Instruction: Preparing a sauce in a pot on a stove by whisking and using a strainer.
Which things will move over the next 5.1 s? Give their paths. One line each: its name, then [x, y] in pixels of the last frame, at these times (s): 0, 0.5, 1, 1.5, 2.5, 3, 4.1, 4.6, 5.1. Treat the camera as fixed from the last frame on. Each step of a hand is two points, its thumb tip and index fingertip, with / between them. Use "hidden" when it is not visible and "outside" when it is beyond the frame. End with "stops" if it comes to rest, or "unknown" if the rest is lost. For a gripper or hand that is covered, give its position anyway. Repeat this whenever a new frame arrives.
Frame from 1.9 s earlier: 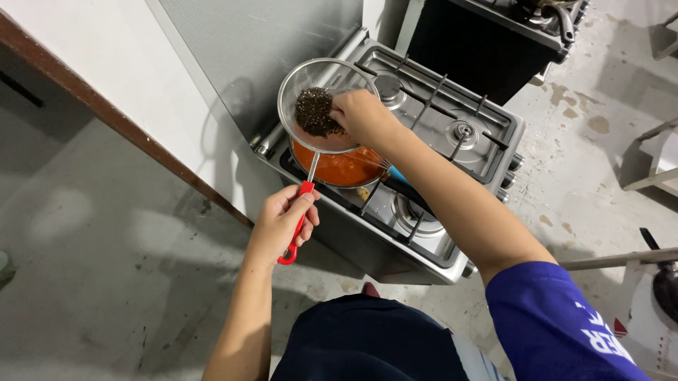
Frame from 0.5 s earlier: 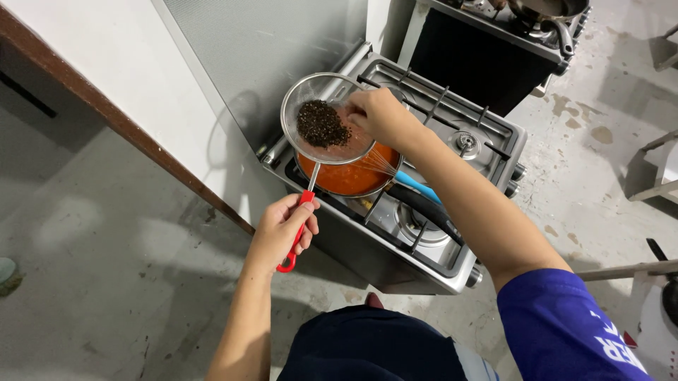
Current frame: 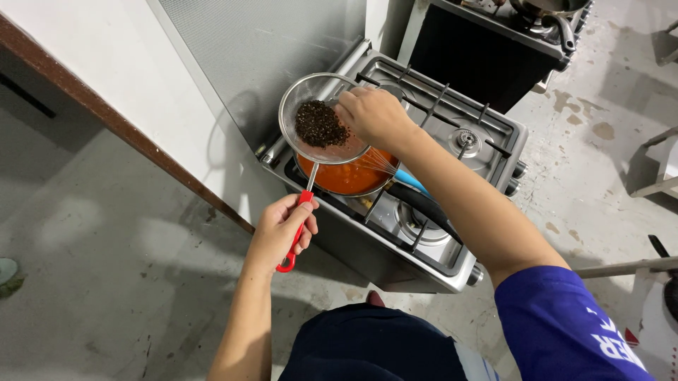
right hand: [338, 109]/[348, 107] [354, 114]/[357, 113] [348, 123]/[346, 112] [337, 125]/[344, 122] [340, 118]/[338, 117] [340, 119]/[334, 112] [342, 118]/[333, 96] [336, 113]/[331, 104] [340, 108]/[339, 89]

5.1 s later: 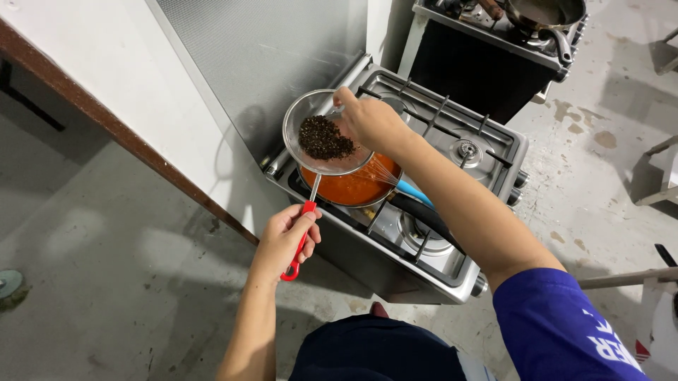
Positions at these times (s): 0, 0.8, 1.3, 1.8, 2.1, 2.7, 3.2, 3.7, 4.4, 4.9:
red-handled mesh strainer: [325, 143] [323, 136] [322, 133] [323, 133] [325, 134] [322, 135] [331, 131] [333, 105] [338, 97] [335, 97]
left hand: [311, 213]/[319, 217] [310, 208]/[318, 214] [308, 204]/[316, 209] [308, 204]/[317, 208] [309, 206]/[318, 209] [307, 206]/[316, 211] [314, 202]/[322, 207] [318, 181]/[326, 186] [322, 170]/[331, 176] [320, 170]/[329, 176]
right hand: [342, 118]/[341, 100] [340, 131]/[344, 125] [326, 123]/[344, 124] [331, 127]/[343, 124] [334, 124]/[339, 115] [335, 120]/[344, 117] [332, 141]/[323, 125] [332, 97]/[342, 95] [357, 79]/[346, 71] [355, 79]/[347, 71]

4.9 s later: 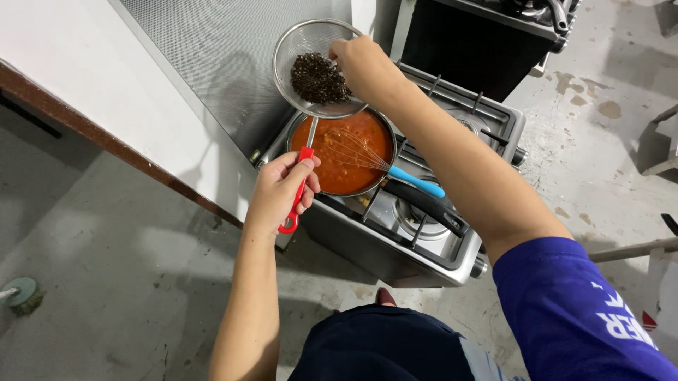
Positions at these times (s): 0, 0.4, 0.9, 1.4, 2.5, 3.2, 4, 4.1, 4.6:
red-handled mesh strainer: [321, 81] [319, 82] [320, 85] [315, 85] [313, 90] [311, 94] [329, 113] [351, 118] [353, 104]
left hand: [310, 160]/[319, 165] [309, 160]/[318, 165] [310, 161]/[318, 166] [306, 162]/[315, 167] [304, 165]/[313, 169] [303, 169]/[312, 173] [348, 183]/[347, 188] [362, 188]/[358, 186] [338, 258]/[339, 266]
right hand: [344, 62]/[335, 54] [335, 58]/[330, 43] [327, 97]/[312, 71] [319, 80]/[329, 79] [326, 75]/[332, 71] [334, 79]/[329, 72] [363, 161]/[352, 166] [360, 168]/[348, 179] [388, 141]/[387, 158]

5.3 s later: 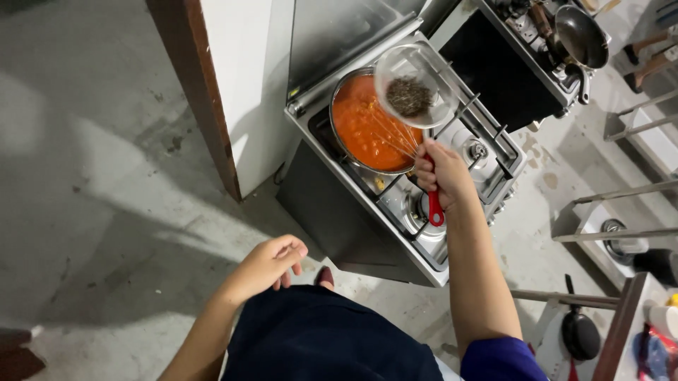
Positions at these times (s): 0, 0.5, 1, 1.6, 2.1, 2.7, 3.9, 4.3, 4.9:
red-handled mesh strainer: [417, 99] [421, 101] [431, 100] [415, 91] [415, 101] [432, 106] [423, 91] [430, 88] [428, 83]
blue-handled wire whisk: [411, 153] [411, 153] [411, 153] [411, 153] [451, 164] [423, 169] [407, 169] [430, 158] [432, 161]
left hand: [302, 251]/[304, 257] [311, 248]/[313, 254] [357, 219]/[360, 227] [401, 192]/[404, 195] [395, 195]/[396, 200] [405, 197]/[407, 204] [378, 172]/[382, 182] [378, 165]/[381, 176] [372, 159]/[376, 171]
right hand: [429, 139]/[424, 154] [424, 145]/[420, 157] [424, 148]/[419, 158] [421, 157]/[411, 156] [465, 184]/[465, 175] [431, 187]/[430, 177] [426, 182]/[426, 178] [438, 186]/[436, 179] [433, 183]/[434, 176]

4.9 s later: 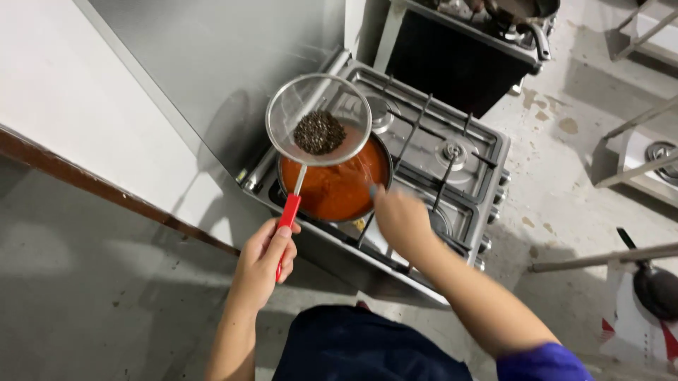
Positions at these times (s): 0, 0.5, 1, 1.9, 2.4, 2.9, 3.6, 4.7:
blue-handled wire whisk: [373, 188] [358, 190] [343, 194] [356, 189] [359, 192] [371, 201] [339, 216] [349, 182]
right hand: [377, 212]/[379, 204] [372, 217]/[371, 208] [362, 215]/[361, 199] [365, 209]/[370, 197] [364, 203]/[372, 204] [362, 218]/[368, 216] [345, 233]/[349, 229] [355, 207]/[351, 199]

